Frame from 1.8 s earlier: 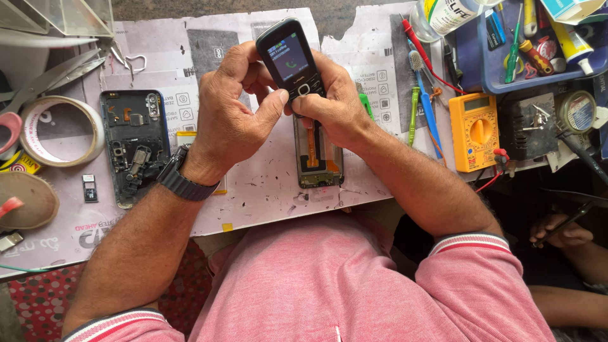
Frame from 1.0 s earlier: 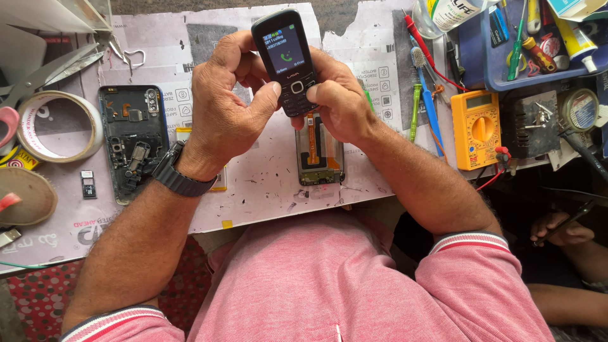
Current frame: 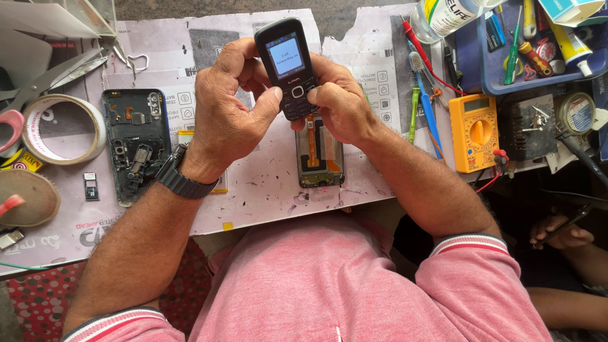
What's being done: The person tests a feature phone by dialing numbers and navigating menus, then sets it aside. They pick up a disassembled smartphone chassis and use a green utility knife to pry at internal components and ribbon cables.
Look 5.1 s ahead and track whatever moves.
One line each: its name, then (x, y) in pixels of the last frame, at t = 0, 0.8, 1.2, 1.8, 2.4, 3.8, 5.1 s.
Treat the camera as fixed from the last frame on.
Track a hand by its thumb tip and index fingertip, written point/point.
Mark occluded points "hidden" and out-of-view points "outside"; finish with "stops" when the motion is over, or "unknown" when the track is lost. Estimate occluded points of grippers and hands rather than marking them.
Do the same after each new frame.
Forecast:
black feature phone: (290, 69) (294, 72) (296, 66) (297, 65) (305, 51) outside outside
left hand: (273, 90)/(268, 51) (279, 87)/(271, 53) (285, 88)/(274, 46) (287, 92)/(277, 42) (287, 86)/(263, 36) (292, 90)/(279, 53) (293, 98)/(290, 67)
right hand: (318, 99)/(282, 67) (300, 105)/(279, 66) (302, 101)/(285, 64) (302, 101)/(285, 63) (315, 78)/(297, 42) (380, 17)/outside (375, 23)/(340, 7)

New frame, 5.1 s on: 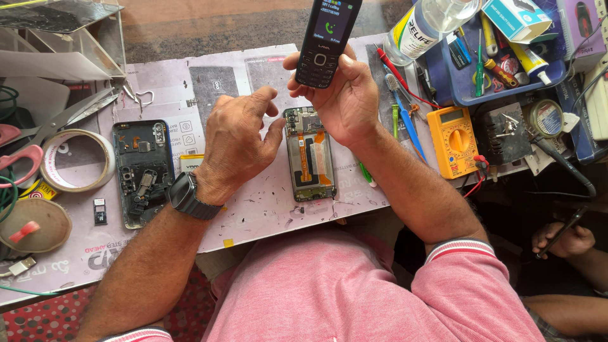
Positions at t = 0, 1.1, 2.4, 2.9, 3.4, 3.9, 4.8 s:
black feature phone: (327, 36) (284, 83) (279, 89) (280, 91) (280, 92) (277, 93) (275, 96)
left hand: (282, 122)/(278, 96) (268, 106)/(264, 70) (266, 110)/(261, 72) (267, 110)/(262, 73) (267, 112)/(262, 76) (267, 122)/(259, 72) (268, 123)/(258, 73)
right hand: (346, 55)/(315, 45) (306, 108)/(277, 79) (305, 115)/(273, 86) (306, 116)/(274, 91) (305, 116)/(273, 91) (302, 118)/(271, 92) (301, 120)/(269, 94)

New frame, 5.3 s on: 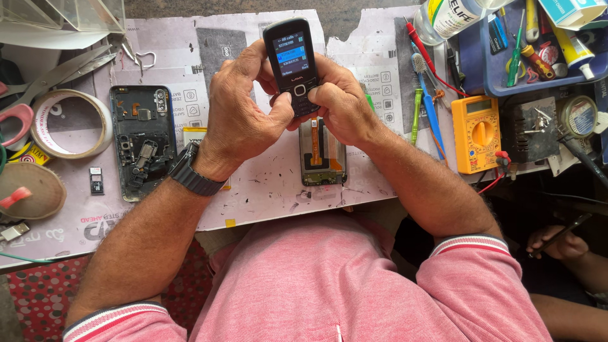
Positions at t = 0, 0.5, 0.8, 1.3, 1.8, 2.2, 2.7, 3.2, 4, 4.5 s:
right hand: (319, 97)/(286, 65) (315, 95)/(285, 66) (306, 91)/(286, 68) (311, 97)/(286, 68) (311, 99)/(287, 69) (312, 99)/(287, 70) (313, 101)/(288, 67) (312, 100)/(285, 69) (322, 94)/(289, 63) (317, 101)/(285, 67)

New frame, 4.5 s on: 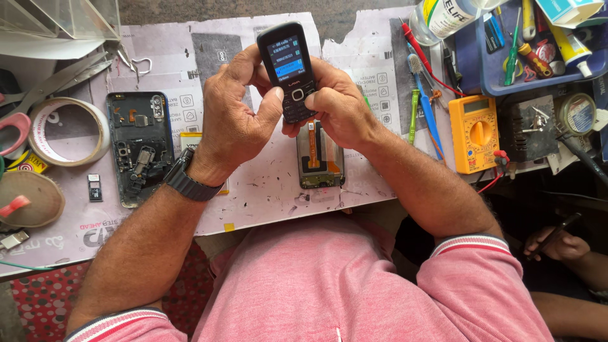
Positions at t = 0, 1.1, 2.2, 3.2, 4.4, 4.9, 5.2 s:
left hand: (274, 94)/(273, 46) (278, 83)/(279, 59) (284, 85)/(282, 54) (274, 82)/(275, 54) stops
right hand: (314, 104)/(281, 71) (320, 102)/(284, 69) (318, 96)/(286, 70) (312, 113)/(285, 67) (316, 120)/(283, 68) (322, 113)/(283, 70) (327, 117)/(284, 68)

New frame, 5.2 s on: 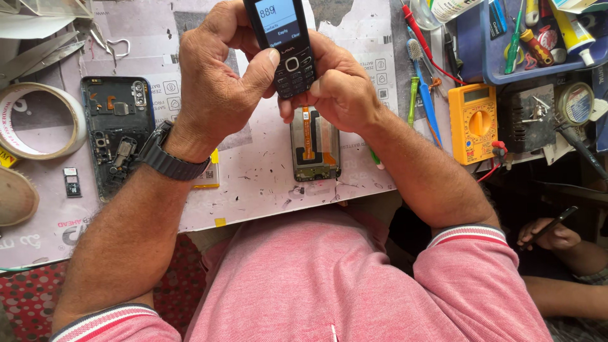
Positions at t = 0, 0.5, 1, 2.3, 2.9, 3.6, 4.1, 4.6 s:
left hand: (267, 54)/(267, 28) (275, 60)/(272, 32) (273, 61)/(273, 21) (279, 67)/(276, 30) (275, 67)/(273, 31) stops
right hand: (323, 95)/(277, 43) (318, 76)/(280, 40) (319, 77)/(279, 36) (314, 70)/(282, 45) (316, 79)/(279, 42) (314, 75)/(281, 44) (317, 83)/(278, 42) (315, 84)/(278, 45)

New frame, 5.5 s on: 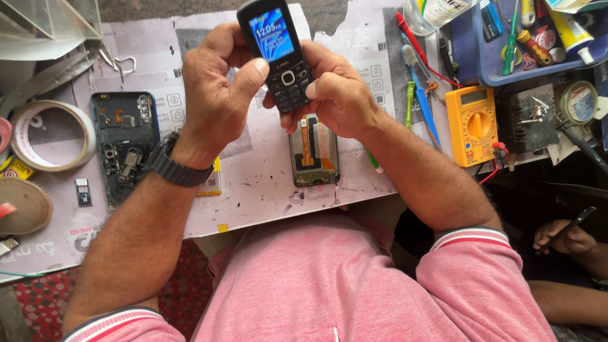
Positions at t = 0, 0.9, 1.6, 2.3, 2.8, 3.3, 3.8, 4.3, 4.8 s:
left hand: (260, 63)/(264, 47) (253, 60)/(255, 34) (262, 62)/(261, 44) (267, 62)/(264, 39) (263, 68)/(263, 38) (260, 70)/(261, 41) (258, 70)/(260, 40) (261, 72)/(261, 39) (263, 73)/(263, 35)
right hand: (317, 93)/(273, 54) (313, 95)/(270, 50) (310, 108)/(270, 50) (302, 98)/(272, 49) (305, 103)/(272, 59) (309, 106)/(273, 57) (315, 105)/(270, 55) (313, 96)/(272, 55) (312, 97)/(272, 57)

